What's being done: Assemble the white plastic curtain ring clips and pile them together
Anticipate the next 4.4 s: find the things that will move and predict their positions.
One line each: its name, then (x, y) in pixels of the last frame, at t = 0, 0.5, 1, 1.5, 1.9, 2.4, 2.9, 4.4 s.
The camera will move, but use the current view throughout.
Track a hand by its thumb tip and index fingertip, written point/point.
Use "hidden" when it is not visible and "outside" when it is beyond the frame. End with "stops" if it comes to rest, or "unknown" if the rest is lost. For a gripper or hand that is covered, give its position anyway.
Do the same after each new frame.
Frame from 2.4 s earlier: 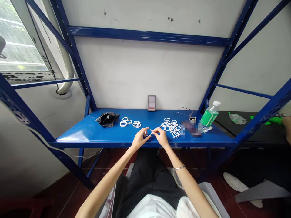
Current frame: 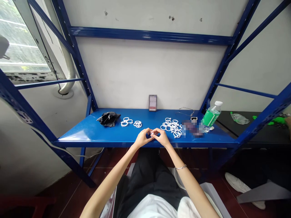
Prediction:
white plastic curtain ring: (151, 133) (151, 133) (152, 133) (151, 133) (152, 133) (154, 130) (157, 126) hidden
left hand: (154, 137)/(152, 133) (154, 136)/(153, 132) (155, 136)/(153, 132) (155, 137)/(153, 132) (155, 137)/(153, 132) (142, 129)/(142, 123) (137, 128)/(140, 127) (146, 128)/(145, 130)
right hand: (151, 134)/(152, 133) (151, 134)/(153, 135) (152, 133)/(154, 135) (152, 134)/(154, 135) (153, 133)/(154, 134) (155, 130)/(156, 129) (159, 126)/(160, 127) (148, 132)/(149, 134)

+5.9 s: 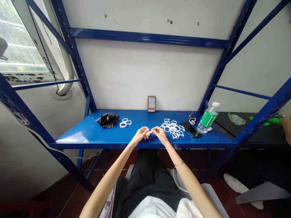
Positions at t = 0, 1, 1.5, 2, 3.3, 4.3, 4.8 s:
white plastic curtain ring: (147, 132) (148, 130) (148, 130) (148, 131) (147, 131) (149, 129) (159, 124)
left hand: (150, 129)/(149, 131) (152, 132)/(150, 126) (152, 133)/(150, 127) (152, 133)/(150, 128) (150, 134)/(150, 128) (143, 131)/(145, 131) (143, 128)/(142, 130)
right hand: (152, 130)/(152, 131) (152, 130)/(152, 128) (152, 130)/(151, 130) (152, 131)/(152, 130) (152, 131)/(152, 132) (154, 129)/(153, 130) (162, 125)/(162, 127)

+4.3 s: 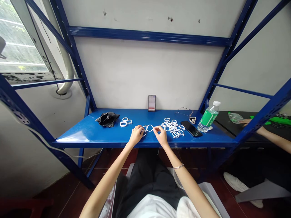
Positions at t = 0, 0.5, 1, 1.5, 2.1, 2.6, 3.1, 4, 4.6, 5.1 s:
white plastic curtain ring: (150, 128) (159, 124) hidden hidden hidden hidden hidden hidden hidden hidden
white plastic curtain ring: (144, 128) (141, 128) (150, 129) (149, 134) (149, 131) (150, 132) stops
left hand: (143, 130)/(145, 130) (143, 127)/(142, 129) (150, 128)/(151, 134) (150, 128)/(148, 137) (154, 134)/(151, 128) stops
right hand: (154, 128)/(153, 129) (162, 124)/(162, 126) (172, 124)/(172, 123) (152, 134)/(150, 131) (154, 132)/(153, 132) (154, 132)/(153, 131) (155, 132)/(155, 135) (156, 133)/(155, 136) (156, 133)/(155, 136) (155, 133)/(154, 134)

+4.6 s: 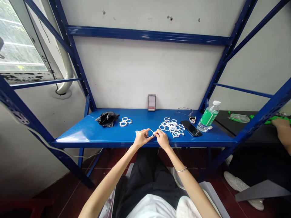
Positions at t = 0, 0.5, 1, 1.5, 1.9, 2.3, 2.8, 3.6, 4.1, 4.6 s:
white plastic curtain ring: (150, 133) (150, 133) (151, 129) (150, 131) (167, 124) hidden hidden hidden hidden hidden
white plastic curtain ring: (137, 132) (137, 132) (139, 133) (140, 133) (147, 130) (148, 130) (148, 129) (149, 130) stops
left hand: (153, 136)/(151, 130) (153, 135)/(151, 129) (151, 135)/(149, 124) (142, 135)/(142, 131) (149, 131)/(149, 128) (147, 126)/(150, 126) (147, 127)/(150, 126) (151, 132)/(151, 126) (152, 135)/(151, 128) (152, 136)/(151, 129)
right hand: (156, 133)/(155, 136) (155, 132)/(154, 134) (154, 132)/(153, 133) (154, 133)/(154, 135) (169, 123)/(168, 125) (171, 124)/(171, 124) (153, 132)/(152, 131) (154, 131)/(151, 131) stops

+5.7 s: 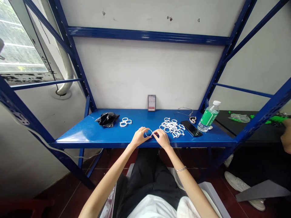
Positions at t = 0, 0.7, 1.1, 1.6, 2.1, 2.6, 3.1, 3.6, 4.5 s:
white plastic curtain ring: (148, 133) (149, 134) (149, 135) (149, 135) (149, 132) (154, 129) hidden hidden hidden
white plastic curtain ring: (125, 119) (125, 119) (125, 119) (125, 119) (125, 119) (126, 119) (138, 125) (136, 122) (154, 132)
white plastic curtain ring: (129, 122) (129, 122) (129, 122) (129, 122) (129, 122) (129, 121) (140, 130) (141, 131) hidden
left hand: (151, 136)/(150, 130) (151, 136)/(150, 132) (151, 137)/(149, 133) (151, 137)/(149, 133) (151, 135)/(150, 127) (129, 122)/(129, 120) (139, 130)/(141, 128) (138, 128)/(139, 125) (151, 131)/(152, 128)
right hand: (154, 133)/(153, 134) (154, 133)/(155, 137) (154, 133)/(155, 138) (154, 133)/(154, 137) (154, 133)/(152, 134) (159, 130)/(157, 131) (174, 124)/(173, 126) (170, 125)/(168, 124) (155, 129)/(152, 130)

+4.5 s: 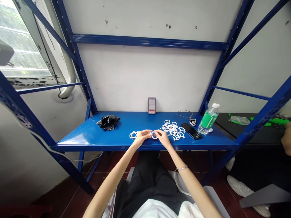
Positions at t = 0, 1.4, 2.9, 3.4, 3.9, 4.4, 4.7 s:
white plastic curtain ring: (154, 135) (154, 133) (154, 134) (157, 131) (161, 132) hidden hidden
white plastic curtain ring: hidden hidden hidden (140, 133) (142, 133) (148, 134) (150, 135)
left hand: (152, 134)/(152, 131) (151, 134)/(151, 133) (150, 134)/(149, 132) (141, 135)/(140, 131) (141, 133)/(142, 134) (149, 135)/(150, 136) (151, 135)/(151, 135)
right hand: (155, 131)/(152, 132) (152, 135)/(152, 129) (152, 135)/(152, 128) (156, 132)/(156, 128) (161, 132)/(158, 133) (157, 133)/(153, 131) (154, 135)/(150, 135)

